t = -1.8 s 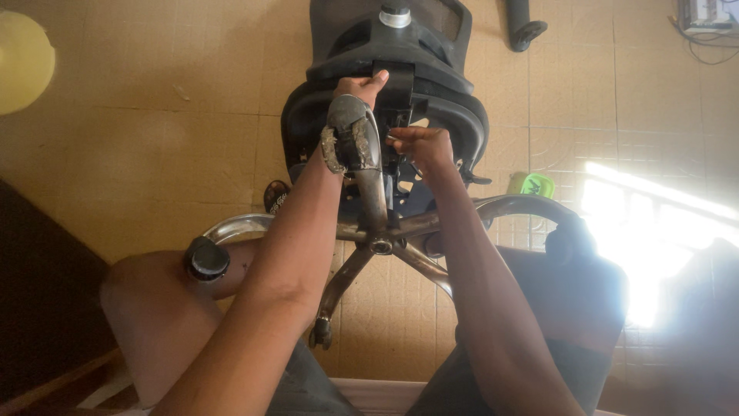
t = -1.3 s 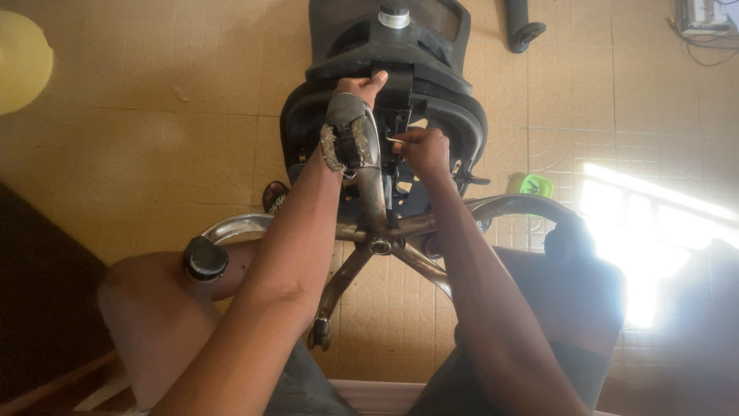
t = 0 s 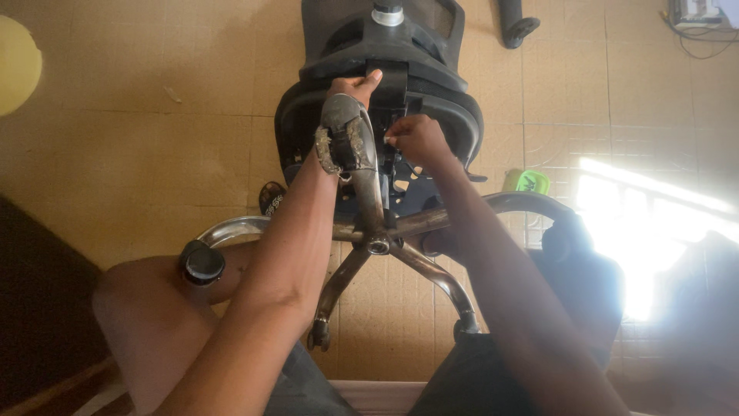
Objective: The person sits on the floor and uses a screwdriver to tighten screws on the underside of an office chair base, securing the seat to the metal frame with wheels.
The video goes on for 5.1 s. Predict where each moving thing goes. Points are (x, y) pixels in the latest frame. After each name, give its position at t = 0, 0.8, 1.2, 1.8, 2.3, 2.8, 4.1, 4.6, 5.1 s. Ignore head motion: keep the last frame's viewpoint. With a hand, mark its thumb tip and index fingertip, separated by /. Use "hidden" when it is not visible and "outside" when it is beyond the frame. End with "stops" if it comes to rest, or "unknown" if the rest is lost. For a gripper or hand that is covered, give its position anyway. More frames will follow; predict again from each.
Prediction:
left hand: (378, 70)/(371, 101) (378, 72)/(372, 102) (378, 71)/(370, 103) (378, 73)/(369, 103) (378, 73)/(371, 103) (379, 72)/(370, 104) (381, 70)/(375, 90) (379, 72)/(368, 83) (382, 72)/(371, 94)
right hand: (388, 139)/(389, 133) (389, 142)/(387, 143) (392, 139)/(387, 142) (390, 144)/(388, 148) (397, 145)/(390, 136) (394, 143)/(388, 142) (361, 112)/(358, 120) (371, 129)/(376, 144) (379, 139)/(381, 142)

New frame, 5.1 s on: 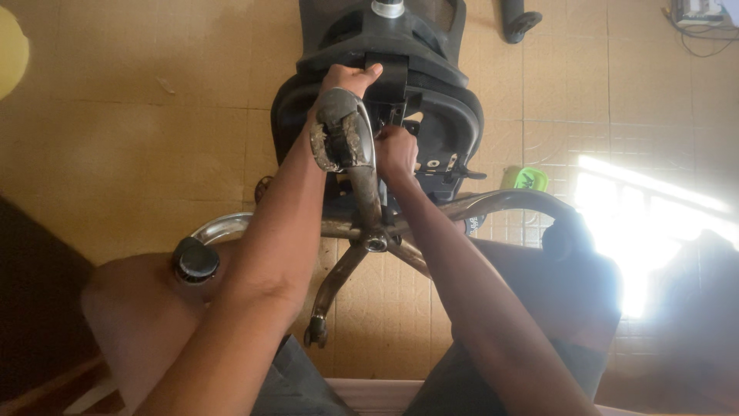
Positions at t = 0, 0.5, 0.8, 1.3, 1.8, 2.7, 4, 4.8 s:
right hand: (377, 135)/(379, 138) (376, 127)/(373, 139) (392, 122)/(382, 134) (388, 135)/(385, 150) (386, 133)/(383, 150) (383, 129)/(380, 134) (382, 130)/(384, 129) (389, 110)/(395, 103)

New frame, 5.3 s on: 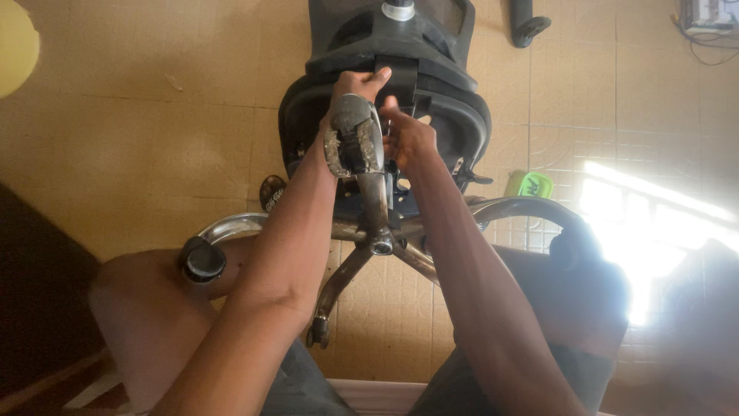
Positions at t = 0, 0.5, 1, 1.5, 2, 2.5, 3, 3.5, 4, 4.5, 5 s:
small metal hex key: (388, 131) hidden hidden hidden (392, 133) (392, 134) (391, 137) (390, 140) (390, 142) (390, 146) hidden
left hand: (387, 69)/(384, 98) (386, 69)/(375, 98) (383, 70)/(374, 80) (386, 69)/(383, 85) (385, 69)/(384, 82) (386, 69)/(382, 92) (387, 72)/(383, 85) (387, 73)/(385, 89) (386, 74)/(386, 88) (386, 75)/(381, 101) (387, 75)/(379, 101)
right hand: (390, 99)/(382, 114) (369, 131)/(373, 132) (360, 143)/(357, 138) (366, 148)/(367, 144) (394, 137)/(386, 150) (390, 135)/(380, 148) (385, 142)/(388, 139) (395, 135)/(387, 140) (382, 148)/(383, 145) (380, 151)/(377, 147) (393, 150)/(386, 148)

